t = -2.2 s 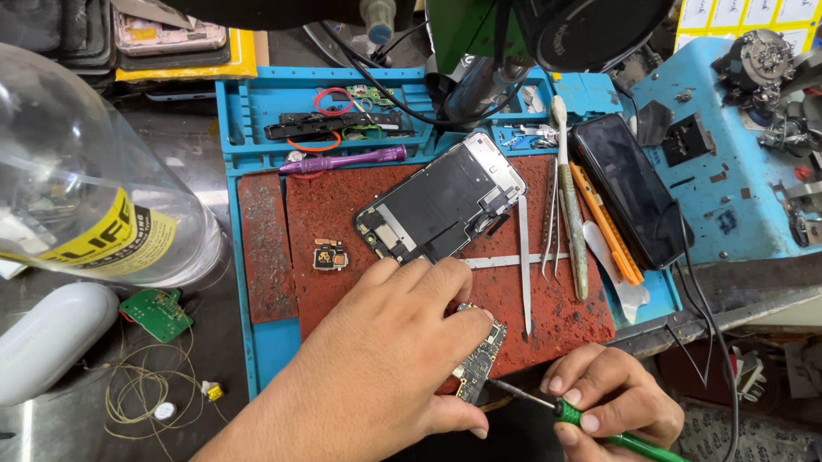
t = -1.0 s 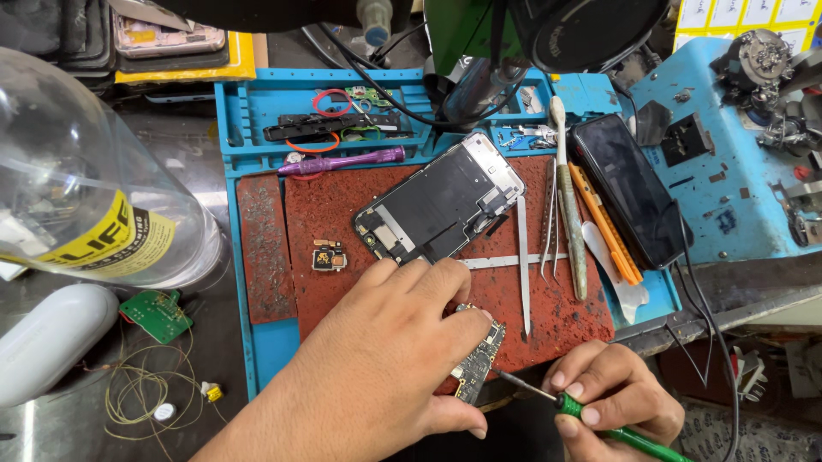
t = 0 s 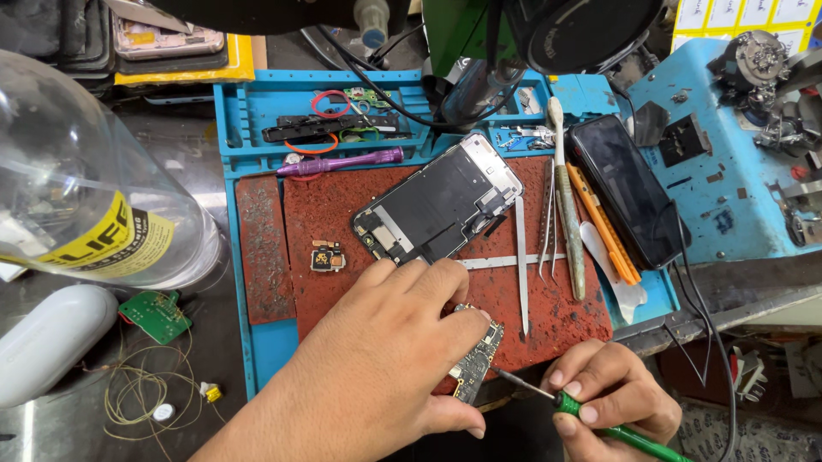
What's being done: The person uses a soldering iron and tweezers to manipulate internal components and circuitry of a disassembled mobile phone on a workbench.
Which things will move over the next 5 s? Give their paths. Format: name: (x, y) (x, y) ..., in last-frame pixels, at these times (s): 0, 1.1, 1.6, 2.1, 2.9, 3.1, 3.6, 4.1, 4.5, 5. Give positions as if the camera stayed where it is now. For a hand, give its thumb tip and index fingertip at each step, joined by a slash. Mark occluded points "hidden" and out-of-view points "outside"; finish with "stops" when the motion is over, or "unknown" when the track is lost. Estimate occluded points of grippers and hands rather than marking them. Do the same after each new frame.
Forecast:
right hand: (554, 403)/(588, 411) (548, 422)/(584, 422) (549, 418)/(584, 419) (551, 419)/(583, 418) (551, 416)/(583, 416) (552, 413)/(584, 415) (551, 410)/(583, 413) (555, 400)/(588, 406) (556, 401)/(589, 406) (554, 407)/(586, 410)

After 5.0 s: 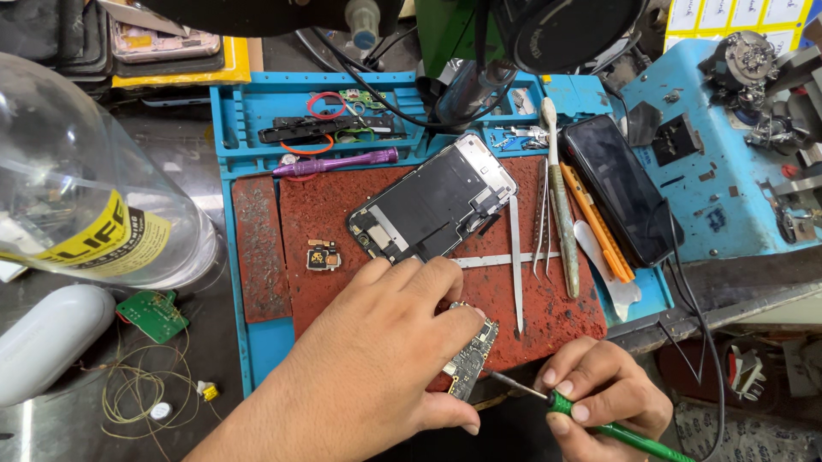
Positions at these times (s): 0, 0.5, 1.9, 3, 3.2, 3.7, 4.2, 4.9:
green soldering iron: (577, 412) (575, 411) (592, 426) (680, 370) (611, 294) (400, 245) (395, 246) (506, 183)
phone logic board: (470, 355) (470, 354) (476, 356) (475, 370) (470, 378) (464, 380) (462, 383) (466, 378)
left hand: (468, 439)/(469, 338) (468, 440)/(468, 336) (474, 446)/(475, 342) (473, 438)/(469, 348) (471, 443)/(456, 359) (448, 398)/(438, 360) (452, 408)/(442, 361) (459, 415)/(444, 364)
right hand: (552, 405)/(583, 408) (548, 412)/(580, 412) (564, 415)/(596, 432) (688, 374)/(685, 366) (653, 311)/(634, 284) (406, 261)/(403, 242) (396, 266)/(398, 247) (498, 191)/(513, 177)

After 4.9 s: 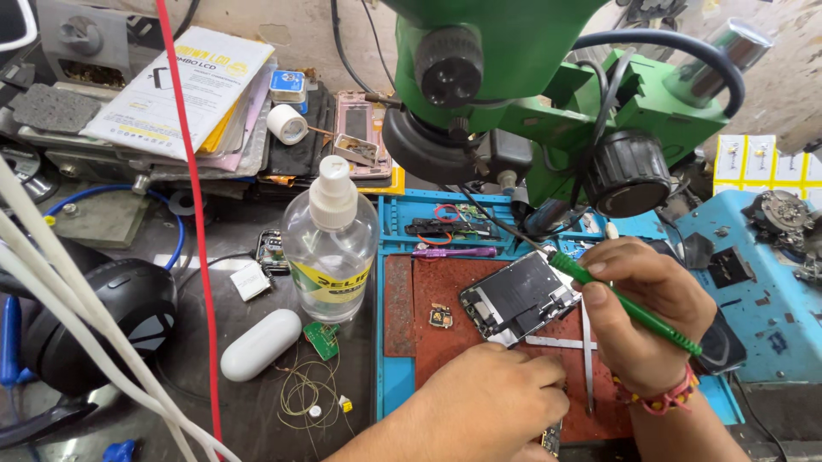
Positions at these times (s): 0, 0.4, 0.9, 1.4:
green soldering iron: (591, 281) (586, 277) (556, 266) (557, 261)
right hand: (585, 286)/(596, 278) (584, 283)/(602, 269) (544, 281)/(566, 263) (544, 274)/(567, 256)

